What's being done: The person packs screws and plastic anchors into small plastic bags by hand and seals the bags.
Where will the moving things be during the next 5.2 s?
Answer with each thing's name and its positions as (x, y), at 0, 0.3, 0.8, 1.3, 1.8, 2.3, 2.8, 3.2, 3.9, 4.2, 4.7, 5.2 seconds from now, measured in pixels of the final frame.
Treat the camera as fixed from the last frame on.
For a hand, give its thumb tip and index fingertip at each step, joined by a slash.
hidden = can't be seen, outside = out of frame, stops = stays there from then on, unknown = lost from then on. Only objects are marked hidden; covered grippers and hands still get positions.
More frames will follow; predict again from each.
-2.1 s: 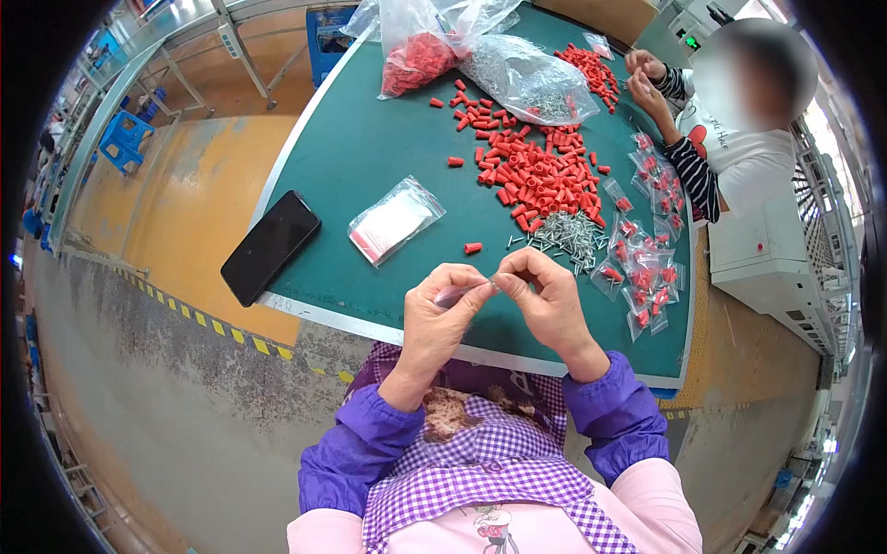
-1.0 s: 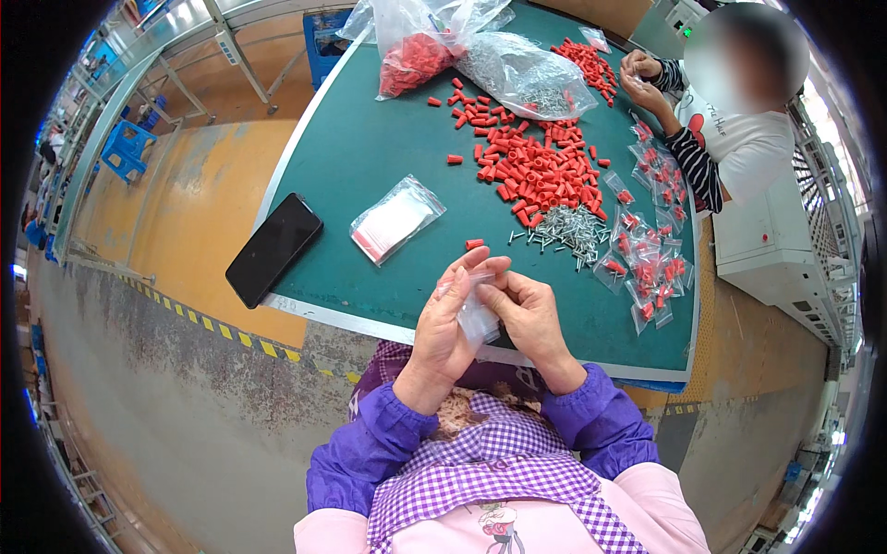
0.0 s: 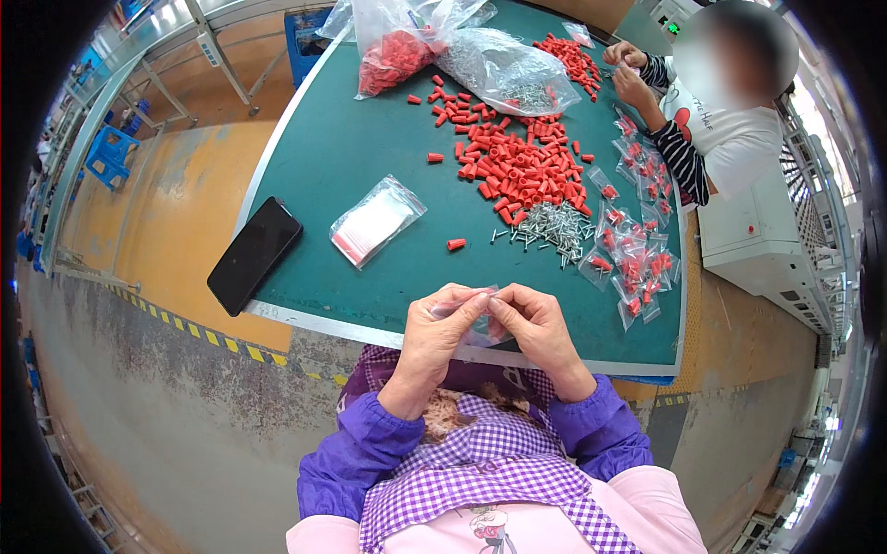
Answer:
bunch of empty small zip bags: (441, 312) (440, 311) (437, 315) (446, 310) (456, 304) (462, 310) (432, 301) (416, 296) (419, 290) (424, 293) (425, 295) (415, 300)
small clear zip bag: (481, 316) (483, 319) (480, 319) (474, 307) (476, 296) (469, 307) (450, 295) (430, 284) (433, 280) (430, 287) (436, 287) (442, 288)
red plastic anchor: (456, 244) (456, 244) (456, 244) (456, 244) (456, 244) (456, 244) hidden hidden (420, 282) hidden hidden hidden
red plastic anchor: (435, 158) (435, 158) (435, 158) (435, 158) (435, 158) (435, 158) (435, 158) (435, 185) (437, 259) (417, 291) (430, 288) (439, 290)
left hand: (483, 298)/(487, 293) (481, 300)/(475, 305) (480, 300)/(478, 298) (491, 303)/(472, 306) (490, 299)/(482, 280) (486, 302)/(483, 285) (471, 296)/(455, 284) (451, 281)/(433, 271) (453, 274)/(432, 267) (455, 280)/(439, 270) (453, 281)/(430, 269) (454, 284)/(442, 277)
right hand: (494, 302)/(487, 309) (536, 258)/(536, 250) (530, 246)/(527, 233) (533, 231)/(535, 232) (494, 284)/(493, 274) (478, 318)/(479, 305) (463, 248)/(453, 226) (443, 158)/(439, 156) (449, 269)/(437, 247) (439, 289)/(439, 277) (450, 277)/(450, 265) (461, 272)/(456, 264)

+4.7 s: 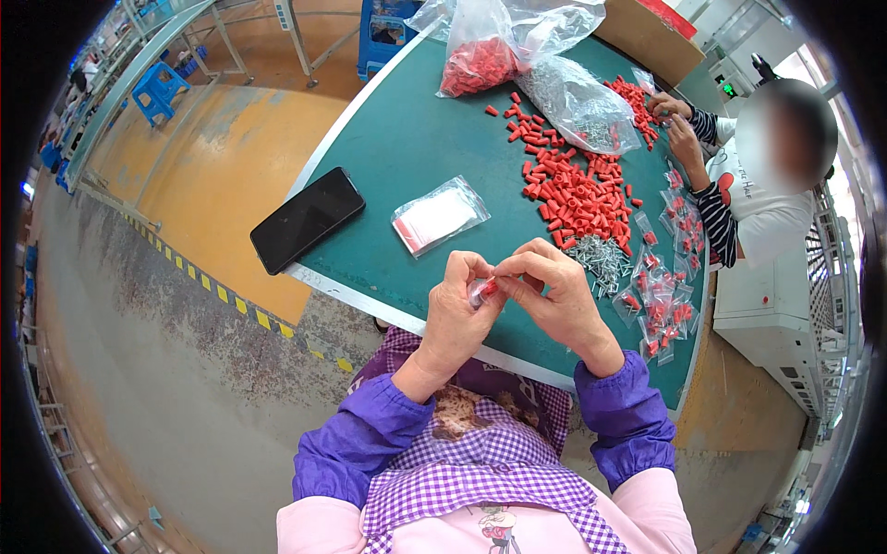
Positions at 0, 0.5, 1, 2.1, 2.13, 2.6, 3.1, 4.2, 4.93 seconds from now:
bunch of empty small zip bags: (474, 295) (465, 298) (457, 292) (480, 304) (482, 307) (491, 312) stops
small clear zip bag: (488, 289) (493, 292) (497, 299) (522, 304) (525, 303) hidden hidden hidden hidden
small clear zip bag: hidden hidden hidden hidden hidden hidden (512, 293) (526, 330) (522, 310)
red plastic anchor: (489, 288) (496, 292) (502, 296) (527, 310) (530, 309) hidden hidden hidden hidden
left hand: (503, 287)/(484, 272) (504, 290)/(496, 282) (501, 285)/(499, 274) (514, 297)/(519, 296) (509, 294)/(517, 292) (479, 263)/(498, 239) (478, 265)/(500, 248) (525, 312)/(519, 316) (529, 313)/(514, 315)
right hand: (505, 283)/(507, 272) (517, 280)/(513, 272) (511, 282)/(506, 283) (535, 290)/(540, 294) (544, 290)/(550, 294) (605, 291)/(605, 290) (527, 286)/(521, 291) (529, 325)/(525, 330) (569, 268)/(564, 255)

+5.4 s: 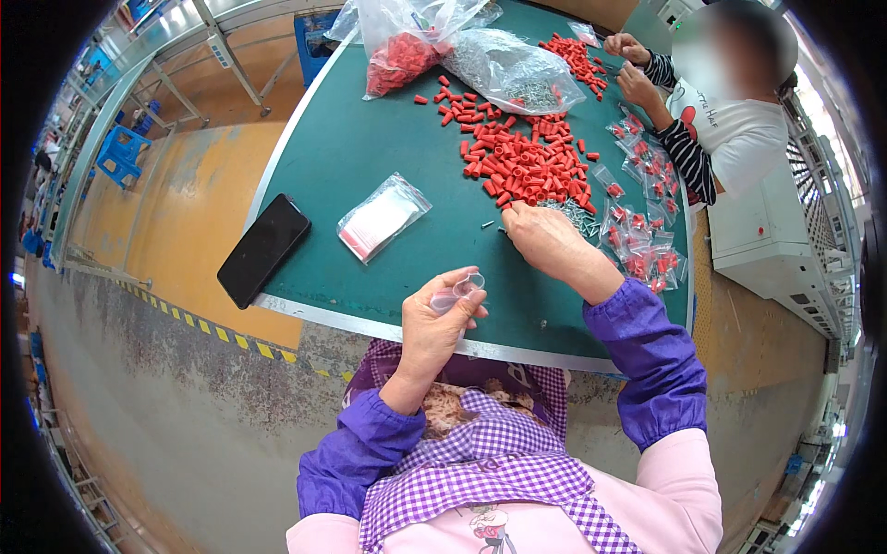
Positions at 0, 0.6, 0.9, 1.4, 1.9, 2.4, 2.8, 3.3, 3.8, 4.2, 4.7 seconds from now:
bunch of empty small zip bags: (442, 301) (448, 293) (442, 294) (429, 283) (427, 275) (436, 281) (439, 284) (432, 293) (427, 289) (432, 294) (451, 300)
small clear zip bag: (470, 288) (471, 280) (468, 276) (451, 266) (448, 259) (448, 269) (452, 270) (479, 271) (476, 269) (482, 272) (497, 283)
pair of red plastic anchors: hidden hidden hidden (491, 183) (442, 256) (444, 266) (451, 271) (465, 273) (480, 275) (485, 278) (499, 289)
few silver screws: (507, 229) (473, 274) hidden hidden hidden hidden hidden hidden hidden hidden hidden
left hand: (481, 292)/(474, 273) (481, 284)/(476, 267) (477, 283)/(469, 266) (460, 271)/(453, 258) (459, 261)/(451, 251) (467, 269)/(460, 255) (469, 273)/(463, 250) (468, 276)/(467, 262) (466, 275)/(457, 258) (464, 274)/(466, 275) (471, 277)/(479, 268)
right hand: (521, 232)/(520, 227) (489, 279)/(486, 266) (510, 204)/(510, 193) (495, 190)/(494, 182) (464, 246)/(457, 228) (464, 267)/(447, 255) (463, 283)/(460, 265) (482, 255)/(473, 256) (497, 254)/(491, 252) (493, 256)/(495, 259) (515, 266)/(519, 269)

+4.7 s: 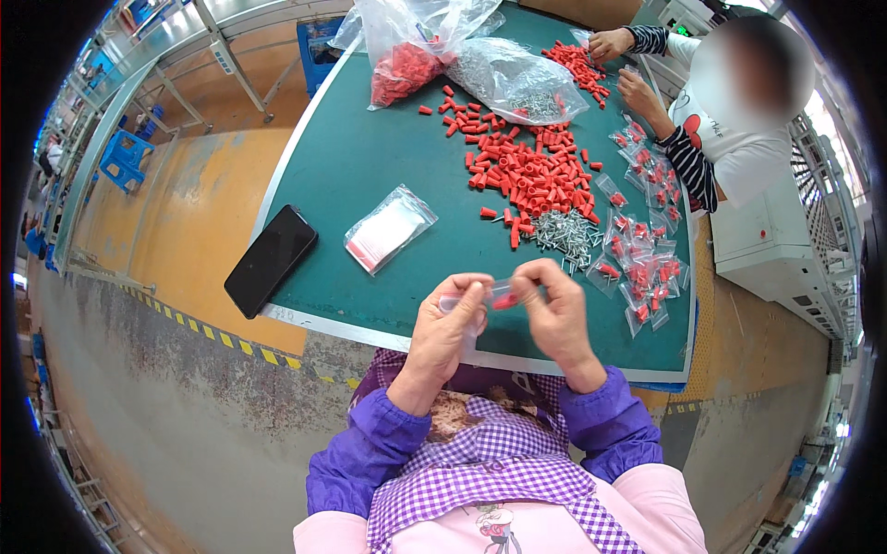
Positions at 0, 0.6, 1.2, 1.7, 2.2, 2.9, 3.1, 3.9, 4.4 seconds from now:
small clear zip bag: hidden hidden (486, 304) (497, 325) (495, 323) (483, 309) (485, 305) (490, 300) (486, 294)
few silver screws: hidden hidden hidden hidden (567, 265) (555, 264) (546, 261) (496, 297) hidden
left hand: (476, 289)/(484, 280) (447, 268)/(468, 244) (446, 280)/(475, 268) (493, 301)/(499, 296) (495, 300)/(489, 308) (492, 308)/(481, 312) (499, 306)/(482, 310) (498, 308)/(493, 292) (497, 303)/(490, 283)
right hand: (520, 278)/(523, 281) (483, 300)/(484, 302) (502, 291)/(493, 298) (501, 310)/(496, 319) (580, 279)/(576, 264) (568, 269)/(567, 265) (557, 262)/(558, 260) (522, 292)/(517, 278) (525, 229)/(517, 222)

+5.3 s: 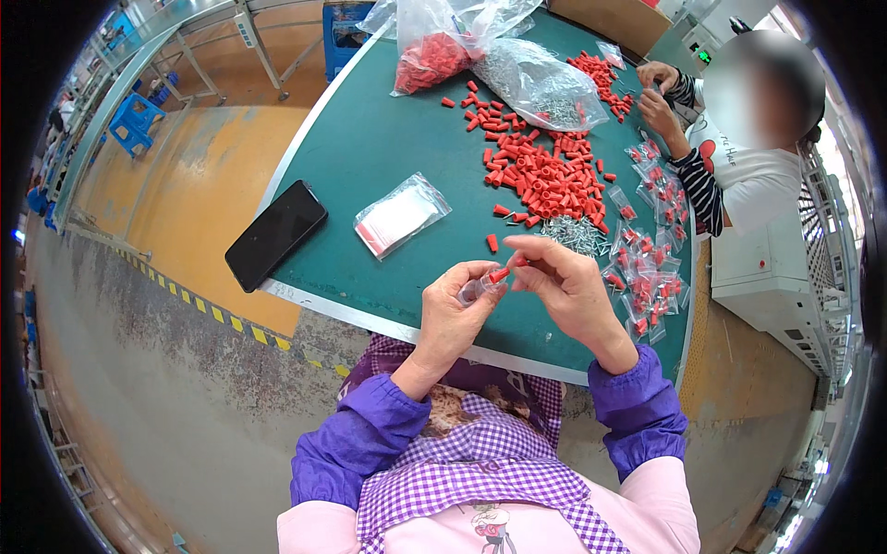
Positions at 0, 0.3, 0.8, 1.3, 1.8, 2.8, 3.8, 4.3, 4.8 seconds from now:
bunch of empty small zip bags: (468, 292) (468, 296) (466, 297) (460, 303) (453, 297) (471, 314) (455, 308) stops
small clear zip bag: (492, 280) (493, 285) (486, 290) (500, 296) (500, 289) (627, 277) hidden hidden hidden
small clear zip bag: hidden hidden hidden hidden hidden hidden (505, 302) (497, 314) (489, 311)
pair of red plastic anchors: (504, 270) (494, 284) (500, 283) (505, 283) (504, 296) (622, 277) hidden hidden hidden
left hand: (499, 286)/(494, 269) (502, 289)/(497, 270) (498, 294)/(494, 274) (498, 293)/(498, 277) (488, 285)/(489, 274) (474, 277)/(488, 257) (472, 279)/(489, 268) (492, 293)/(500, 288) (494, 297)/(489, 300)
right hand: (518, 271)/(511, 249) (517, 283)/(512, 264) (492, 303)/(491, 288) (516, 267)/(506, 272) (517, 278)/(514, 278) (636, 268)/(638, 272) (520, 282)/(516, 288) (506, 296)/(504, 298) (541, 273)/(543, 267)

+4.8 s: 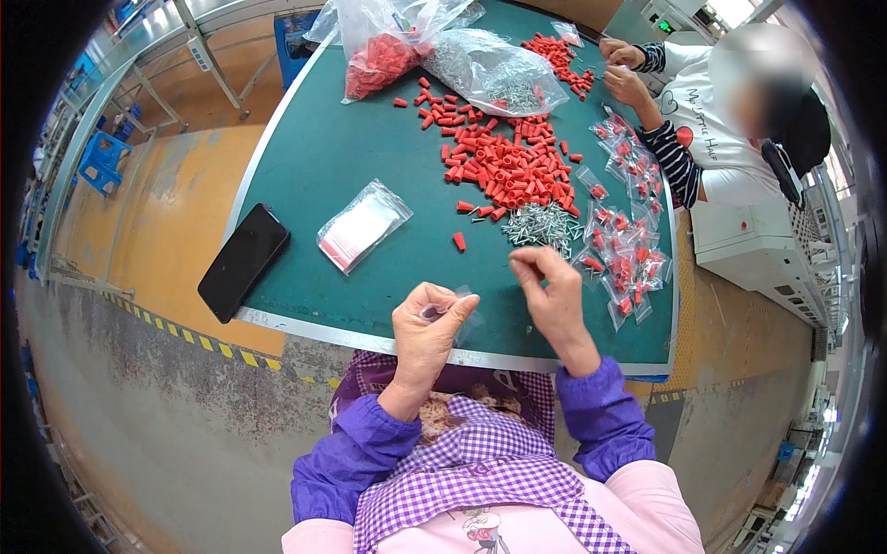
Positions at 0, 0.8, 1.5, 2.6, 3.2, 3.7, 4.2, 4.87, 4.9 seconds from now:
small clear zip bag: (466, 312) (458, 307) (461, 289) (456, 291) (452, 289) (455, 280) (457, 281) (455, 291) (455, 290)
pair of red plastic anchors: hidden hidden hidden hidden hidden (491, 208) (455, 279) hidden hidden
few silver screws: hidden (510, 234) (475, 281) (460, 285) hidden hidden hidden hidden hidden
left hand: (469, 297)/(464, 301) (469, 302)/(448, 309) (467, 292)/(464, 279) (461, 297)/(458, 281) (459, 293)/(452, 280) (462, 285)/(454, 272) (465, 284)/(457, 268) (456, 293)/(454, 277) (452, 291)/(450, 277)
right hand: (515, 266)/(517, 260) (518, 238)/(516, 232) (484, 284)/(482, 271) (478, 301)/(475, 287) (502, 219)/(493, 209) (492, 219)/(489, 208) (474, 277)/(468, 259) (476, 272)/(472, 272) (476, 271)/(473, 271)

